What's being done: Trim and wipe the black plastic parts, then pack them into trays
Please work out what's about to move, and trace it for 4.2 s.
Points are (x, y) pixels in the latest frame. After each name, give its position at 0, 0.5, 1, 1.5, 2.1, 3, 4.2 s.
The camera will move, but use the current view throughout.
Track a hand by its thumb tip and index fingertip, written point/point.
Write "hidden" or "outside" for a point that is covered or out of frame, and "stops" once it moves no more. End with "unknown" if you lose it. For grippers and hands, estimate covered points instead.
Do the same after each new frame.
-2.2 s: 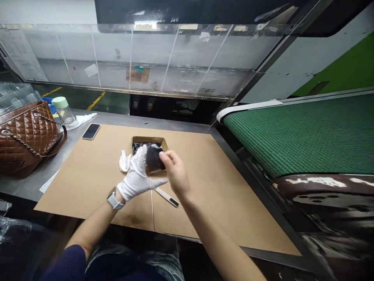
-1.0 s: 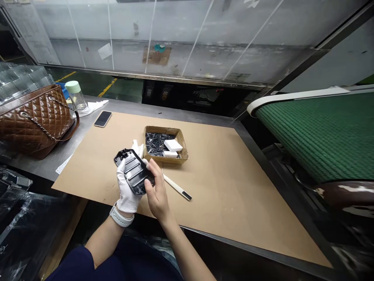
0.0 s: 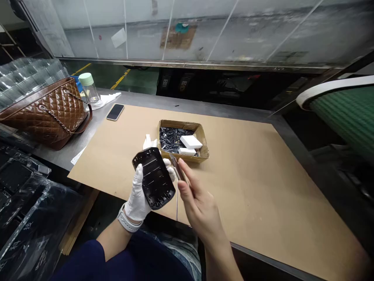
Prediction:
black ribbed plastic part: (154, 178) (157, 182) (156, 183) (159, 182) (156, 180) (159, 176) (142, 168)
white utility knife: (178, 169) (168, 174) (167, 174) (181, 179) (162, 171) (179, 170) (184, 184)
left hand: (140, 163)/(160, 159) (142, 171)/(167, 165) (143, 171)/(165, 165) (147, 170)/(164, 166) (148, 172)/(160, 168) (166, 177)/(164, 165) (145, 173)/(142, 174)
right hand: (179, 181)/(178, 159) (167, 185)/(166, 164) (167, 186)/(166, 165) (174, 183)/(168, 163) (165, 177)/(158, 157) (165, 164)/(162, 171) (196, 165)/(207, 155)

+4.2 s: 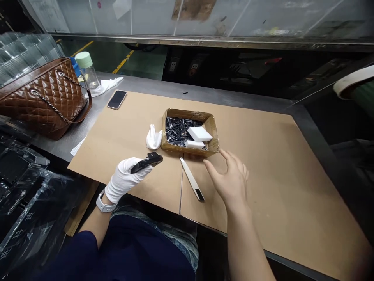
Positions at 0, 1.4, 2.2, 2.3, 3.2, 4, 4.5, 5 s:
black ribbed plastic part: (147, 162) (132, 166) (127, 169) (127, 169) (120, 165) (126, 166) (133, 167) (135, 165)
crumpled white cloth: (154, 138) (133, 156) (128, 155) (128, 154) (145, 133) stops
large white sponge block: (200, 133) (200, 133) (200, 133) (200, 133) (200, 133) (192, 134) (141, 157) (140, 158)
left hand: (150, 168)/(146, 169) (139, 163)/(140, 159) (136, 166)/(135, 158) (135, 165)/(135, 159) (123, 166)/(123, 159) (129, 170)/(132, 163) (142, 162)/(142, 160) unknown
right hand: (206, 159)/(219, 148) (131, 154)/(131, 156) (123, 153)/(128, 157) (124, 150)/(127, 158) (142, 131)/(142, 126) (180, 129)/(191, 131) (135, 159)/(137, 157) (133, 162)/(134, 162)

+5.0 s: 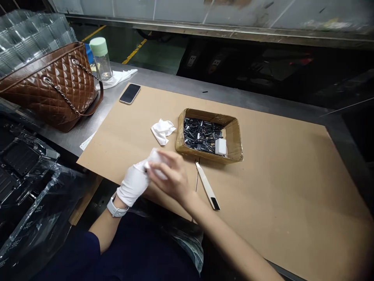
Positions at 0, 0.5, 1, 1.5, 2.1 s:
black ribbed plastic part: (148, 167) (150, 165) (144, 173) (141, 168) (149, 177)
large white sponge block: (157, 162) (164, 157) (156, 162) (153, 155) (170, 174)
right hand: (150, 165)/(151, 166) (154, 167)/(154, 167) (152, 162)/(154, 163) (147, 159)/(149, 160) (171, 177)/(171, 169)

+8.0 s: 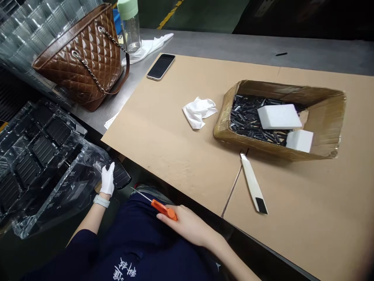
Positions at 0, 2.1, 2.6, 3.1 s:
orange air blow gun: (164, 209) (174, 232) outside outside
right hand: (157, 212)/(169, 223) (169, 242)/(174, 242) outside outside

